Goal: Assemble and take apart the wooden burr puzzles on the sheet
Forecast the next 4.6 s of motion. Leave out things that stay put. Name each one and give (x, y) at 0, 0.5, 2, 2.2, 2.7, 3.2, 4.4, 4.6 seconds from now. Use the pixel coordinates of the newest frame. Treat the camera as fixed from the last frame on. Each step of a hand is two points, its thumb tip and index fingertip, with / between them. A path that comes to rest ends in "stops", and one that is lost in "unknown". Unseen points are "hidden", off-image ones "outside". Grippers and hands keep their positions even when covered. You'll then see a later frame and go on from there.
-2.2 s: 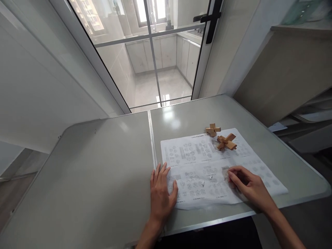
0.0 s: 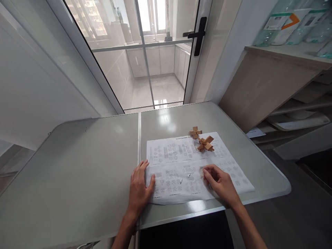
light wooden burr puzzle: (195, 132) (195, 132) (195, 132) (195, 132) (195, 132) (195, 132) (176, 137) (171, 146)
left hand: (152, 175)/(149, 163) (152, 175)/(150, 163) (151, 174)/(149, 163) (151, 174)/(149, 163) (151, 175)/(149, 164) (152, 176)/(149, 164) (152, 176)/(150, 165) (159, 168)/(156, 156)
right hand: (203, 171)/(203, 173) (203, 170)/(203, 174) (203, 172)/(204, 175) (203, 172)/(204, 175) (202, 172)/(203, 175) (180, 149)/(184, 137) (179, 138)/(179, 140) (176, 142)/(176, 147)

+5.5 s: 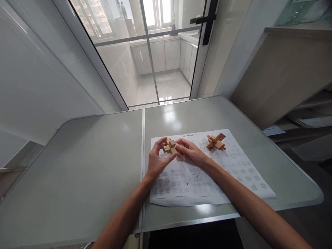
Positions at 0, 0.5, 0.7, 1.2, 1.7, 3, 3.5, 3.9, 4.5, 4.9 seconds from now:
light wooden burr puzzle: (170, 147) (171, 149) (172, 149) (171, 147) (170, 147) (170, 145) (161, 142) (163, 143) (165, 142) (167, 143)
left hand: (177, 154)/(167, 139) (179, 157)/(170, 140) (178, 157)/(170, 140) (180, 155)/(170, 140) (179, 153)/(169, 139) (173, 147)/(172, 140) (159, 139)/(165, 140) (161, 140)/(166, 140) (169, 143)/(166, 137) (172, 145)/(168, 137)
right hand: (176, 145)/(174, 147) (176, 155)/(176, 159) (175, 155)/(177, 159) (173, 154)/(174, 152) (171, 153)/(176, 153) (170, 153)/(171, 147) (171, 154)/(172, 147) (174, 149)/(177, 145) (171, 156)/(174, 147) (175, 146)/(175, 146)

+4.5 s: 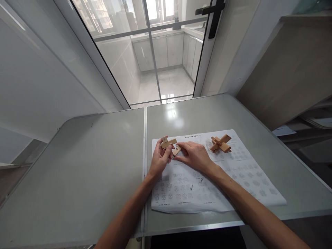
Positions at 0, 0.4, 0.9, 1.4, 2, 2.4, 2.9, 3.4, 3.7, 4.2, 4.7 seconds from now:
light wooden burr puzzle: (168, 143) (170, 145) (172, 146) (172, 146) (173, 146) (173, 146) (171, 148) (170, 150) (171, 151) (169, 139) (172, 147)
left hand: (172, 144)/(169, 137) (175, 147)/(171, 138) (178, 149)/(169, 135) (178, 151)/(170, 136) (179, 151)/(171, 135) (179, 152)/(167, 136) (179, 153)/(171, 143) (177, 152)/(168, 154) (178, 151)/(170, 151) (170, 145)/(169, 142) (173, 148)/(173, 147)
right hand: (173, 157)/(177, 148) (178, 147)/(178, 147) (180, 145)/(182, 150) (180, 147)/(185, 152) (181, 146)/(186, 151) (177, 153)/(185, 157) (177, 153)/(182, 157) (175, 159)/(180, 162) (175, 160)/(183, 165) (188, 136)/(186, 143) (183, 139)/(181, 145)

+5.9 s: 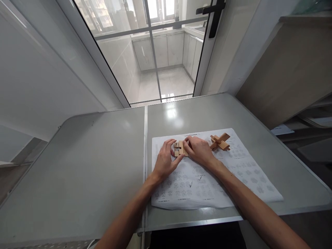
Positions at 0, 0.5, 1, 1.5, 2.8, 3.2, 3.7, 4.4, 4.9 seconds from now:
dark wooden cross puzzle: (219, 142) (219, 142) (219, 142) (219, 142) (219, 142) (219, 143) (196, 170) (196, 179) (196, 177)
light wooden burr puzzle: (179, 149) (178, 150) (177, 150) (154, 142) (150, 139) stops
left hand: (183, 155)/(178, 142) (184, 158)/(177, 141) (183, 157)/(176, 142) (160, 143)/(151, 134) (169, 149)/(166, 144) (174, 155)/(174, 151) (197, 190)/(193, 155) (201, 200)/(201, 166) (202, 199)/(200, 165)
right hand: (185, 142)/(187, 147) (184, 143)/(180, 144) (184, 144)/(179, 143) (183, 144)/(179, 142) (219, 144)/(216, 157) (221, 142)/(221, 155) (204, 171)/(207, 187) (207, 177)/(201, 178) (206, 175)/(200, 176)

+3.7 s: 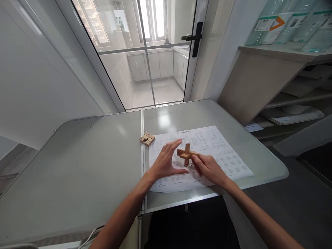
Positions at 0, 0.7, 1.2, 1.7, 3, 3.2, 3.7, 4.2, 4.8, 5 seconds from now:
dark wooden cross puzzle: (187, 155) (186, 163) stops
left hand: (188, 173)/(183, 142) (192, 180)/(190, 152) (192, 179)/(190, 152) (193, 178)/(190, 150) (193, 178)/(190, 151) (193, 178)/(190, 151) (192, 176)/(189, 150) (193, 179)/(190, 151) (193, 181)/(191, 154) (193, 181)/(191, 154)
right hand: (193, 154)/(196, 169) (195, 159)/(191, 163) (195, 159)/(190, 162) (195, 159)/(191, 161) (195, 159)/(192, 160) (195, 159)/(192, 161) (195, 159)/(192, 158) (192, 162)/(193, 163) stops

